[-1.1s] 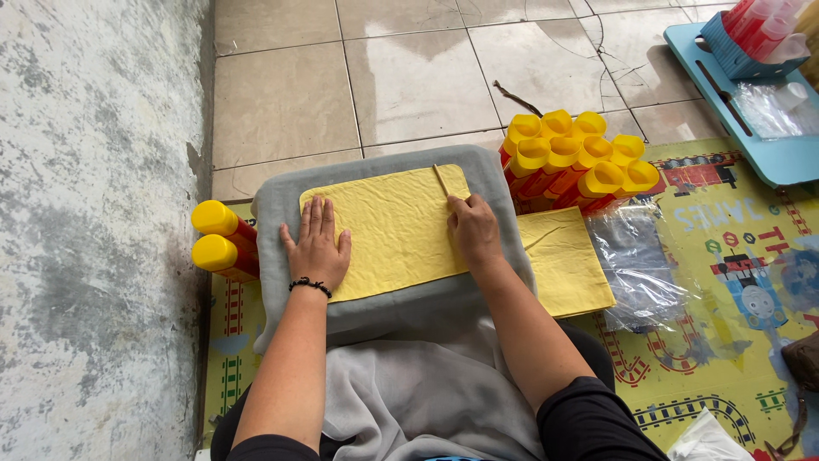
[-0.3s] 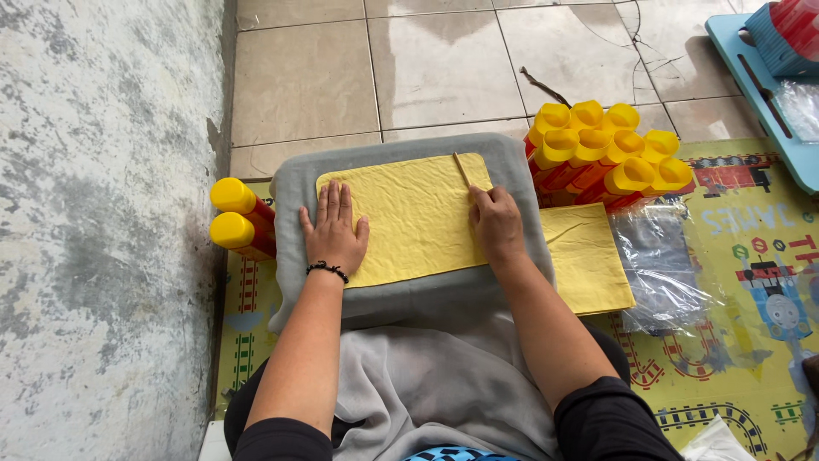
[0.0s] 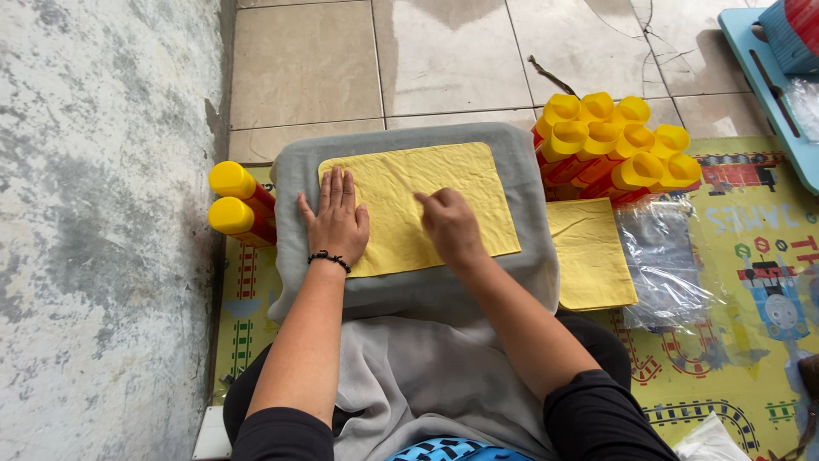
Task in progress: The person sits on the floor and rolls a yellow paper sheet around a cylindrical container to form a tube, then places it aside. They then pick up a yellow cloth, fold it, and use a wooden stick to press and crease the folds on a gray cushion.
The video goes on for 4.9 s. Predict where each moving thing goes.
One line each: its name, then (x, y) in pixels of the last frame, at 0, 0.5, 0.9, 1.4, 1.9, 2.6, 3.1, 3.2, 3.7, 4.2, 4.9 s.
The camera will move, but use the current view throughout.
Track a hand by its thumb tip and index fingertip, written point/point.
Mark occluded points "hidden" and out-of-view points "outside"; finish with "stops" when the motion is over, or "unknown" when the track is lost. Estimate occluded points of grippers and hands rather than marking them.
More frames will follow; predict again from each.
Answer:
thin wooden stick: (421, 196) (413, 201) (457, 189) (506, 186) (524, 190) stops
left hand: (363, 207)/(349, 173) (360, 209)/(347, 174) (361, 210)/(347, 174) (360, 210)/(347, 174) (363, 211)/(350, 174) (383, 211)/(353, 176) (384, 212)/(354, 175) (385, 212)/(353, 171) (391, 207)/(374, 164) (440, 205)/(421, 169) (387, 204)/(354, 166)
right hand: (427, 211)/(417, 196) (420, 211)/(411, 199) (458, 199)/(451, 184) (503, 188)/(499, 177) (434, 196)/(432, 168) (423, 220)/(442, 166) (430, 224)/(451, 168) (429, 224)/(451, 169) (427, 228)/(454, 160) (427, 229)/(459, 165) (434, 217)/(465, 166)

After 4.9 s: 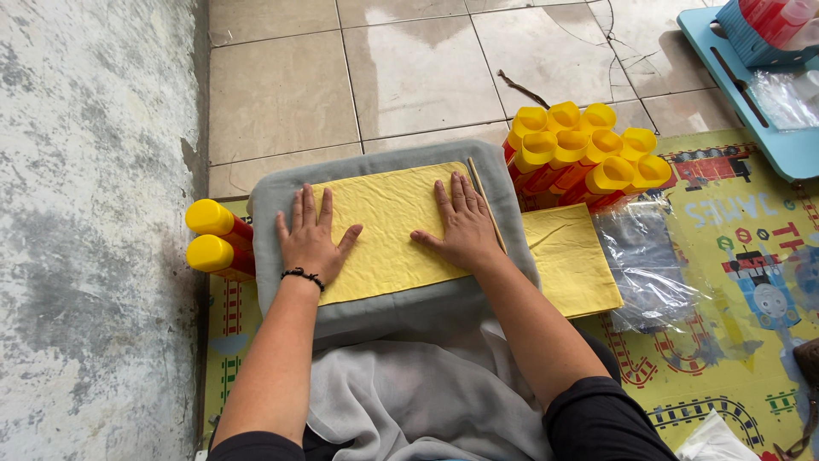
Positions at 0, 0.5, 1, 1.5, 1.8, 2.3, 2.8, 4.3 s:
thin wooden stick: (488, 206) (488, 206) (488, 206) (488, 206) (488, 206) (495, 200) (449, 188) (446, 206)
left hand: (363, 228)/(328, 193) (368, 223)/(362, 193) (373, 236)/(349, 202) (377, 270)/(332, 211) (373, 262)/(325, 206) (365, 250)/(319, 204) (332, 226)/(306, 197) (328, 233)/(315, 201)
right hand: (411, 237)/(438, 183) (390, 234)/(397, 192) (393, 253)/(411, 196) (401, 271)/(415, 199) (408, 244)/(426, 193) (487, 204)/(484, 188) (461, 202)/(452, 184) (454, 209)/(448, 198)

